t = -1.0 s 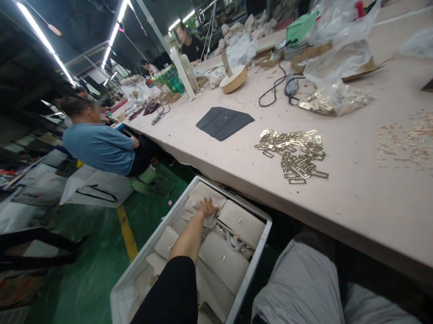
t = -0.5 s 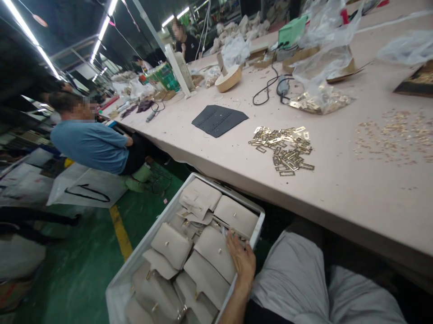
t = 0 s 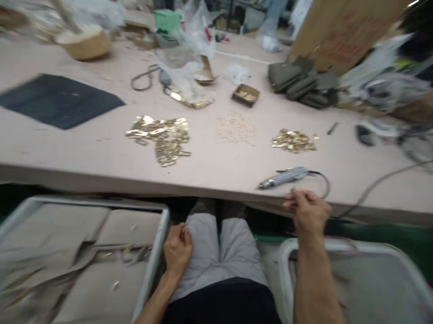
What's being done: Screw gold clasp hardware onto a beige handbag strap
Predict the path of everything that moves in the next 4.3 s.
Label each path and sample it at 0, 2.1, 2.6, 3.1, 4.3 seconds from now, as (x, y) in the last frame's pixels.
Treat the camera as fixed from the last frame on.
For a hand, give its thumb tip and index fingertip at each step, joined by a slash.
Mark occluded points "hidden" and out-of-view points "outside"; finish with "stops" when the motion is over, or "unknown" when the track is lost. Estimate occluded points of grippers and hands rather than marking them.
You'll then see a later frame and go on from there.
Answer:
beige handbag: hidden (291, 305) (294, 319) (311, 320) outside
left hand: (192, 231)/(192, 225) (241, 238)/(237, 234) (241, 241)/(237, 237) (242, 245)/(238, 240) outside/(235, 295)
right hand: (303, 193)/(301, 195) (286, 289)/(287, 285) (285, 309)/(283, 305) outside outside

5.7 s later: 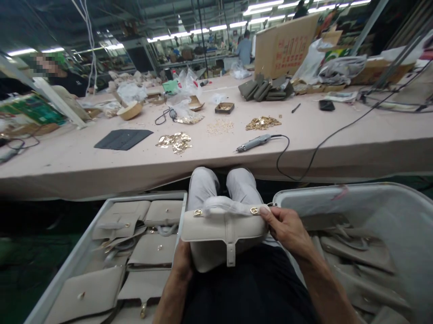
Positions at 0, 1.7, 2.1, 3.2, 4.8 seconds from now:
beige handbag: (223, 234) (216, 207) (216, 203) (212, 209) hidden
right hand: (260, 210)/(266, 226) (230, 187)/(232, 184) (231, 185)/(232, 183) (212, 192)/(209, 194) (263, 123)/(262, 123)

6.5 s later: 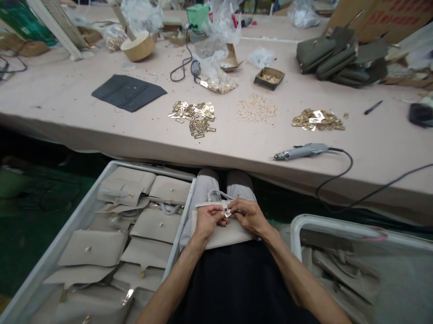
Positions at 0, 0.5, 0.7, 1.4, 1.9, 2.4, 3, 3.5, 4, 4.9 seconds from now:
left hand: (228, 211)/(225, 210) (231, 213)/(226, 213) (231, 213)/(226, 213) (228, 213)/(228, 211) (227, 214)/(227, 213) (226, 212)/(226, 214) (226, 208)/(223, 206) (232, 207)/(233, 205) stops
right hand: (235, 212)/(230, 215) (238, 211)/(231, 204) (234, 211)/(231, 207) (228, 207)/(225, 205) (226, 207)/(225, 206) (227, 215)/(222, 210) (228, 208)/(224, 210) (228, 206)/(225, 206) (227, 204)/(226, 206) (230, 203)/(229, 204)

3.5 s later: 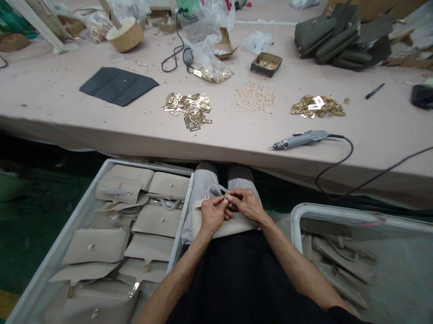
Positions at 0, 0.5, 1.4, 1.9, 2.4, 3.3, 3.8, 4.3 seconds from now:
beige handbag: (226, 221) (225, 220) (227, 221) (227, 220) (227, 222) (217, 215) (220, 215) (222, 216)
gold clasp plate: (227, 202) (227, 199) (229, 202) (228, 201) (227, 201) (220, 196) stops
thin gold clasp frame: hidden hidden hidden hidden hidden hidden (203, 114) (213, 117)
left hand: (230, 199)/(232, 197) (231, 197)/(232, 199) (233, 203)/(231, 199) (233, 202)/(230, 196) (229, 202)/(231, 204) (224, 199)/(221, 201) unknown
right hand: (227, 197)/(223, 198) (226, 196)/(225, 198) (229, 195)/(228, 196) (229, 193)/(229, 194) (228, 193)/(227, 195) (218, 181)/(219, 182) (204, 120)/(202, 113) (216, 117)/(212, 116)

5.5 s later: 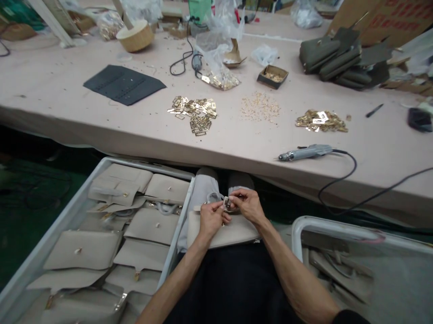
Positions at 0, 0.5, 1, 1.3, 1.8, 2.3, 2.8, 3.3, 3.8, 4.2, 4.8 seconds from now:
right hand: (229, 197)/(229, 197) (227, 198)/(227, 199) (226, 196)/(226, 197) (227, 197)/(226, 197) (228, 199)/(226, 198) (228, 201)/(225, 199) (227, 205)/(221, 200) (230, 207)/(225, 204) (229, 204)/(225, 202) (230, 205)/(226, 203) (227, 203)/(222, 200)

